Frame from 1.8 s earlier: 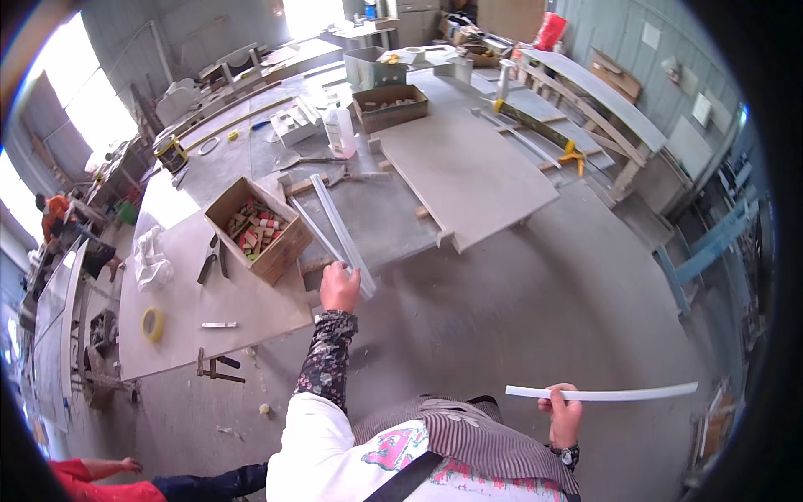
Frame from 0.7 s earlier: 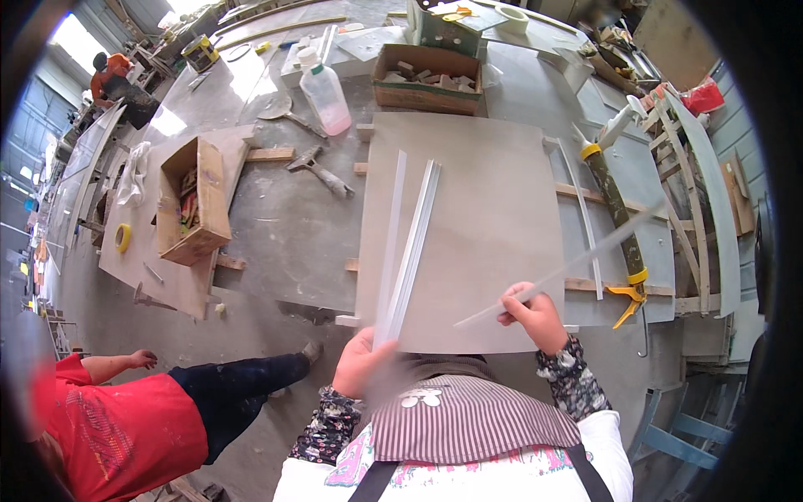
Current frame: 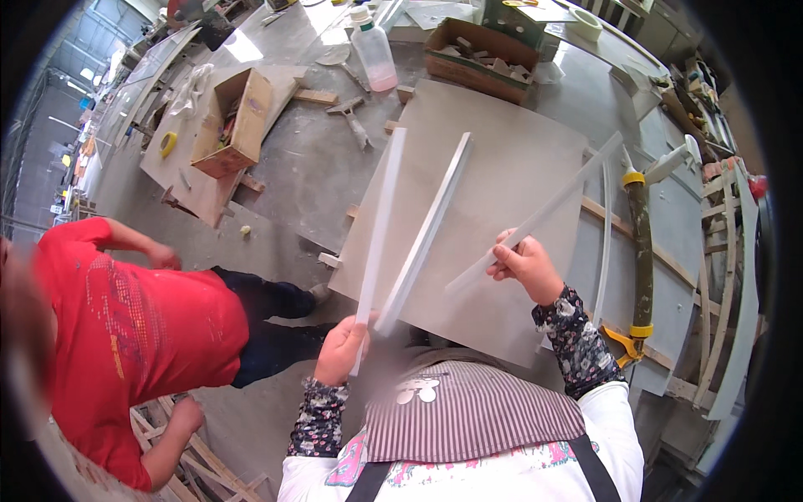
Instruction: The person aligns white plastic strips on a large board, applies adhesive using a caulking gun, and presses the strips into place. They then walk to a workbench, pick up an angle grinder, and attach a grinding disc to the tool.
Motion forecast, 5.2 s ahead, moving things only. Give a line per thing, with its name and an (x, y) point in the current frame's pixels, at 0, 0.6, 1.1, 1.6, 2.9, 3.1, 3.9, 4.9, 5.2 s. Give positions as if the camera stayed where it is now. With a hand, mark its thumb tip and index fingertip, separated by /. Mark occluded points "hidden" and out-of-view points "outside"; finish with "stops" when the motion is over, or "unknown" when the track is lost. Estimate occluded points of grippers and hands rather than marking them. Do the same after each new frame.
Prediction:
white plastic strip: (537, 218) (561, 177) (562, 174) (563, 183) (574, 175) (573, 169) (559, 167) stops
white plastic strip: (379, 238) (438, 304) (381, 233) (395, 219) stops
white plastic strip: (423, 232) (429, 234) (429, 234) (435, 226) (463, 301) (461, 310) stops
left hand: (361, 324)/(375, 319) (387, 387)/(397, 382) (357, 332)/(352, 314) (397, 323)/(388, 319) (393, 391)/(392, 391) (391, 399)/(389, 398) (383, 403)/(381, 402) stops
right hand: (498, 243)/(497, 246) (534, 191)/(531, 197) (536, 189)/(533, 193) (535, 204)/(533, 205) (550, 192)/(550, 193) (552, 184)/(552, 186) (546, 179)/(547, 183) stops

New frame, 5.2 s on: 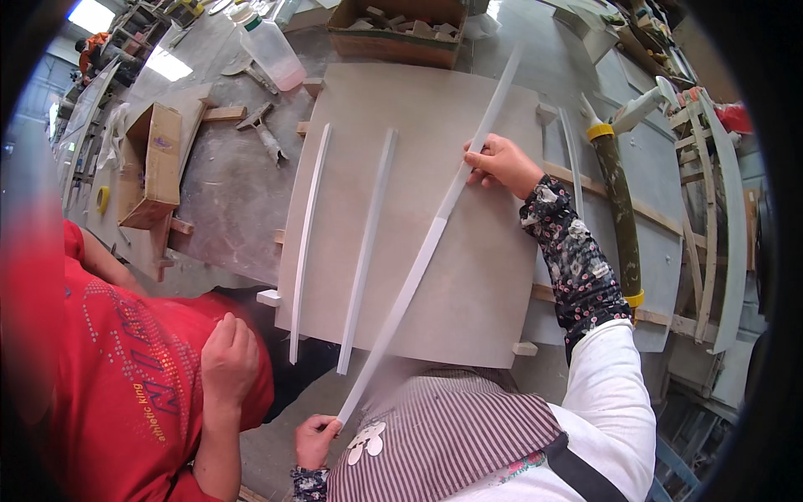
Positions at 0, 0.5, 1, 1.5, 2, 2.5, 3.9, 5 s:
white plastic strip: (481, 136) (525, 120) (497, 139) (506, 131) (502, 134) (498, 135) (481, 193) (488, 210)
white plastic strip: (394, 321) (358, 268) (336, 259) (336, 259) (336, 259) (336, 259) (336, 259) (337, 249)
white plastic strip: (368, 248) (368, 248) (369, 245) (404, 307) (400, 313) (399, 313) (460, 220) (347, 259)
left hand: (338, 422)/(338, 421) (336, 391)/(336, 387) (358, 367)/(342, 349) (349, 403)/(353, 396) (343, 410)/(348, 405) (341, 410)/(345, 406) (436, 351)/(442, 333) (322, 357)/(319, 354)
right hand: (467, 154)/(469, 155) (504, 142)/(501, 141) (478, 161)/(478, 160) (484, 153)/(485, 156) (483, 155)/(489, 158) (480, 156)/(485, 159) (471, 258)/(463, 255) (488, 242)/(477, 250)

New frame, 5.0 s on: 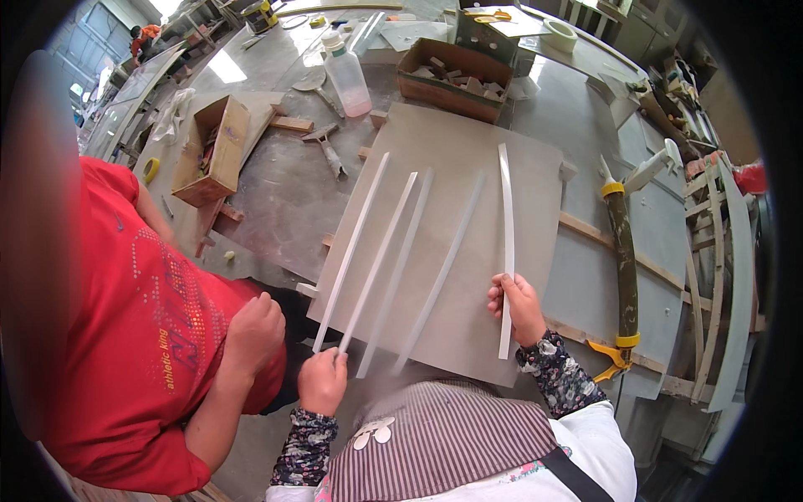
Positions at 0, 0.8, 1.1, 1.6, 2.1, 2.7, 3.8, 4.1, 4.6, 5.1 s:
white plastic strip: (509, 248) (509, 247) (510, 248) (494, 253) (488, 267) (483, 271) (494, 267) stops
white plastic strip: (378, 261) (379, 273) (381, 269) (362, 262) (362, 269) stops
white plastic strip: (442, 274) (442, 274) (442, 274) (442, 274) (448, 269) (469, 277) (490, 269) stops
left hand: (342, 356)/(339, 354) (348, 356)/(349, 351) (362, 364)/(359, 354) (345, 365)/(329, 347) (408, 369)/(408, 357) (448, 375)/(451, 363) (336, 342)/(335, 340) (343, 348)/(346, 344) (338, 354)/(342, 348) (345, 354)/(349, 346)
right hand: (506, 275)/(496, 282) (505, 276)/(496, 282) (504, 276)/(495, 282) (484, 288)/(476, 287) (480, 303)/(469, 303) (474, 306)/(458, 305) (477, 309)/(470, 310) stops

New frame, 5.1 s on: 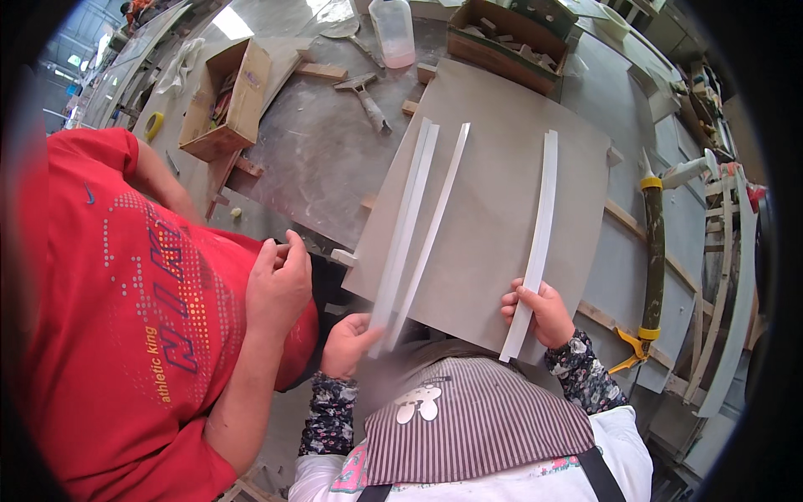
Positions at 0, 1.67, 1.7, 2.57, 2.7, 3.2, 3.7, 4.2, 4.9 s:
white plastic strip: (541, 246) (537, 209) (537, 209) (537, 193) (555, 209) stops
white plastic strip: (400, 228) (403, 225) (403, 223) (467, 186) stops
white plastic strip: (409, 236) (412, 230) (412, 229) (480, 182) stops
white plastic strip: (430, 233) (428, 226) (428, 225) (495, 178) stops
white plastic strip: (534, 246) (533, 207) (533, 207) (529, 189) (466, 284) (445, 306) (468, 284) (474, 262) (484, 242)
left hand: (380, 329)/(383, 320) (385, 325)/(387, 317) (384, 322)/(386, 314) (488, 308)/(481, 282) (487, 340)/(481, 317) (444, 326)/(448, 319) (442, 304)/(445, 294) (444, 300)/(445, 285) (460, 298)/(429, 280)
right hand: (523, 288)/(515, 286) (535, 254)/(541, 249) (537, 253)/(543, 248) (574, 298)/(570, 293) (549, 354)/(547, 341) (528, 372)/(523, 354) (569, 375)/(570, 355) (572, 375)/(574, 354) (565, 378)/(564, 358)

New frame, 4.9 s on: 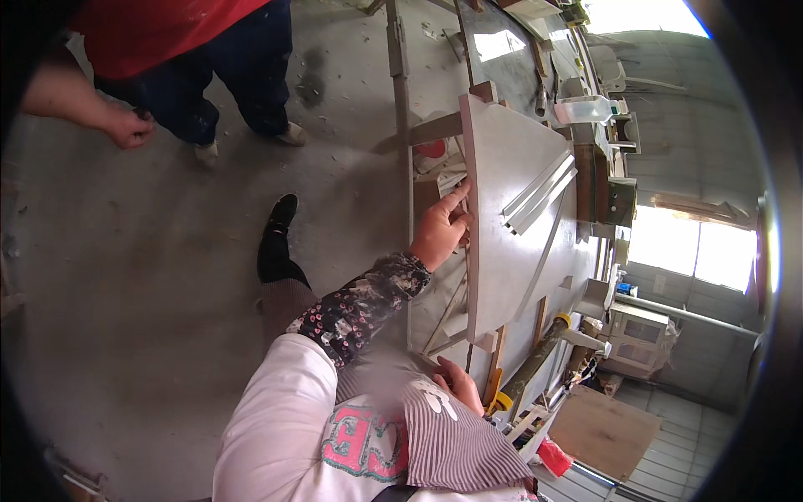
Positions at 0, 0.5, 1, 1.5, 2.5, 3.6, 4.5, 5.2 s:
white plastic strip: (547, 248) (547, 248) (547, 248) (547, 248) (547, 248) (549, 257) (558, 306) (571, 280)
white plastic strip: (472, 220) (475, 219) (474, 220) (474, 220) (432, 210) (386, 180) (387, 163) (445, 39)
left hand: (471, 218)/(470, 181) (474, 215)/(475, 216) (474, 214)/(472, 217) (472, 213)/(468, 220) (463, 211)/(459, 208) (442, 220)/(438, 214) (473, 219)/(476, 218) (497, 210)/(497, 195)
right hand: (436, 377)/(440, 359) (434, 381)/(438, 367) (434, 381)/(437, 367) (431, 381)/(434, 365) (469, 356)/(467, 342) (502, 305)/(504, 301) (498, 359)/(502, 349) (517, 342)/(516, 332)

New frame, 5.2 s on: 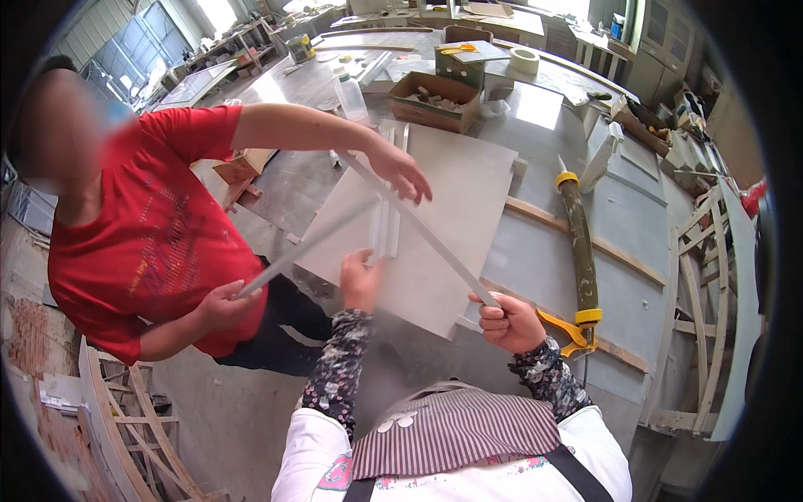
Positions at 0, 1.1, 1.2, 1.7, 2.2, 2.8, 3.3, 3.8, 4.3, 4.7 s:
white plastic strip: (424, 233) (421, 229) (387, 264) (366, 317) (369, 298) (373, 302) (372, 298) (366, 295) stops
white plastic strip: (376, 223) (281, 209) (281, 209) hidden hidden hidden hidden hidden hidden hidden
left hand: (378, 258)/(368, 253) (399, 329)/(404, 326) (374, 324)/(374, 311) (363, 307)/(363, 307) (364, 288)/(368, 283) (364, 283)/(370, 284) (362, 279)/(368, 283) (372, 288)/(351, 278) stops
right hand: (493, 295)/(473, 297) (439, 333)/(430, 327) (445, 356)/(442, 343) (458, 362)/(456, 346) (475, 351)/(469, 348) (475, 357)/(470, 356) (466, 328)/(459, 335) (471, 325)/(462, 331) (469, 343)/(466, 335) (465, 342)/(460, 335)

